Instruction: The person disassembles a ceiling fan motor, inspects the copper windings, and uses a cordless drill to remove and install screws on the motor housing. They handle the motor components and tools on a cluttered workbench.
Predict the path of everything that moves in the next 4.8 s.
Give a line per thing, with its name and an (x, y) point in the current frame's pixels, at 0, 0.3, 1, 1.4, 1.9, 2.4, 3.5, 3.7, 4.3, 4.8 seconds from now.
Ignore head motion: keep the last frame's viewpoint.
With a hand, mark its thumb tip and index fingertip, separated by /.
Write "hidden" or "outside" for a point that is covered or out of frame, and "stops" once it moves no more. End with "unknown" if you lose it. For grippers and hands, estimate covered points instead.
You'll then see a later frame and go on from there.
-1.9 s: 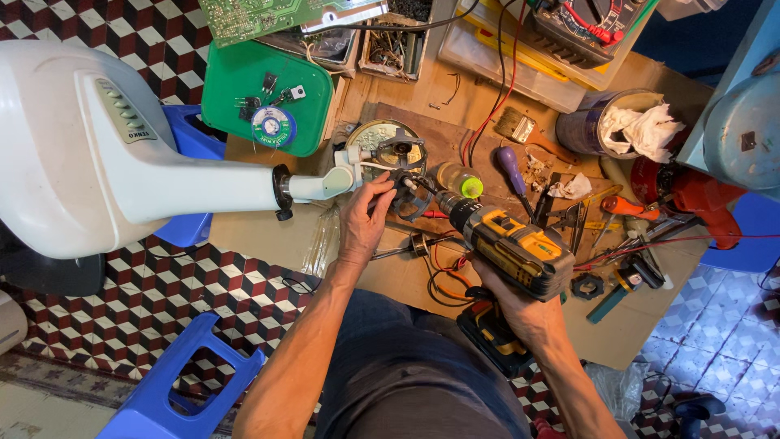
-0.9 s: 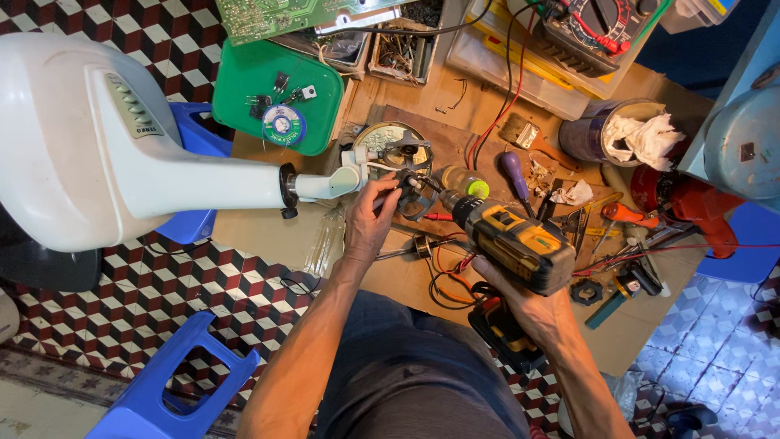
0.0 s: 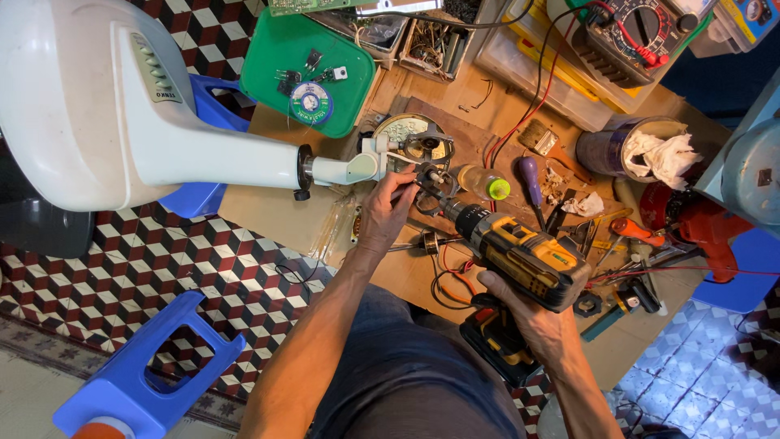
yellow and black cordless drill: (524, 260) (519, 259) (515, 260) (513, 259) (504, 239) (501, 243) (497, 234) (499, 234) (500, 232) (482, 237)
motor end cover with dark gearbox: (434, 188) (433, 187) (435, 187) (436, 187) (427, 181) (424, 180) (423, 179) (425, 178) (423, 176) (417, 184)
left hand: (415, 187)/(411, 180) (415, 187)/(412, 181) (416, 186)/(413, 180) (417, 187)/(415, 180) (418, 184)/(408, 160) (416, 182)/(408, 161) (417, 180)/(409, 160) (416, 181)/(409, 161) (416, 180)/(409, 159) (424, 179)/(429, 170)
right hand: (486, 281)/(496, 267) (481, 280)/(492, 266) (476, 280)/(484, 265) (473, 280)/(483, 258) (472, 264)/(475, 238) (461, 267)/(475, 248) (459, 258)/(469, 240) (459, 257)/(468, 239) (461, 258)/(473, 239) (461, 264)/(472, 247)

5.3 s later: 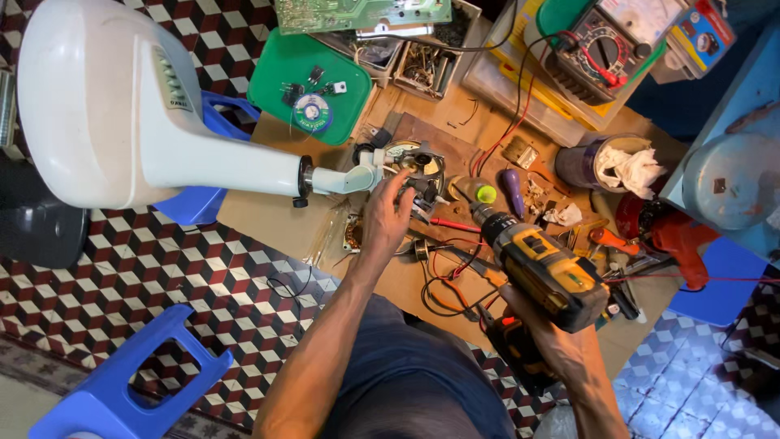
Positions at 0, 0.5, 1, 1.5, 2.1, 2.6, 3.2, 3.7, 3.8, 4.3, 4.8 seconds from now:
yellow and black cordless drill: (542, 274) (531, 298) (503, 279) (499, 271) (491, 266) (495, 232) (485, 257) (579, 335) (574, 318) (547, 303) (571, 325)
left hand: (415, 189)/(408, 164) (432, 208)/(418, 172) (424, 202)/(412, 174) (424, 201)/(406, 175) (426, 202)/(407, 174) (425, 202)/(412, 173) (427, 203)/(417, 174) (426, 190)/(407, 167) (415, 190)/(397, 169) (376, 198)/(367, 184) (378, 195)/(373, 180)
right hand: (507, 291)/(516, 281) (502, 307)/(506, 298) (473, 290)/(477, 284) (470, 282)/(477, 267) (462, 278)/(471, 261) (472, 253)/(482, 239) (489, 280)/(492, 236) (574, 331)/(571, 313) (573, 317)/(568, 303) (549, 304)/(546, 296) (587, 327)/(571, 314)

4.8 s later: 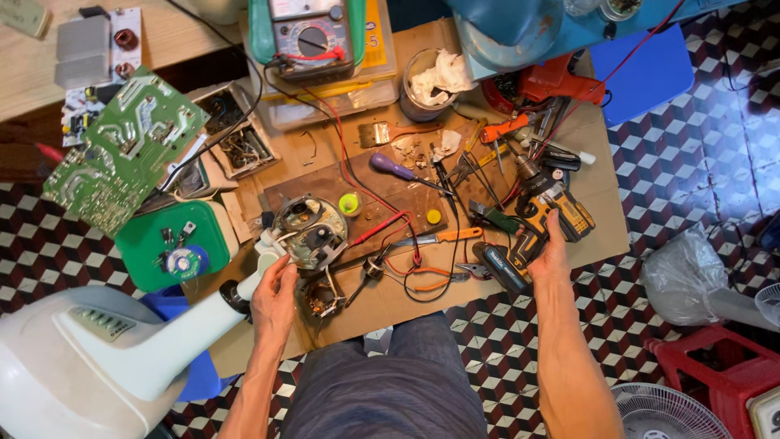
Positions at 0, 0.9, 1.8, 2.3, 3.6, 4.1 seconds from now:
motor end cover with dark gearbox: (317, 241) (317, 241) (313, 248) (314, 258) (323, 258) (327, 258)
left hand: (292, 268)/(287, 256) (290, 252)/(293, 220) (286, 278)/(277, 256) (325, 270)/(314, 236) (330, 274)/(318, 237) (334, 275)/(328, 241)
right hand: (554, 211)/(540, 209) (451, 253)/(465, 236) (323, 262)/(338, 234) (336, 280)/(337, 242) (352, 248)/(350, 248) (350, 248)/(348, 248)

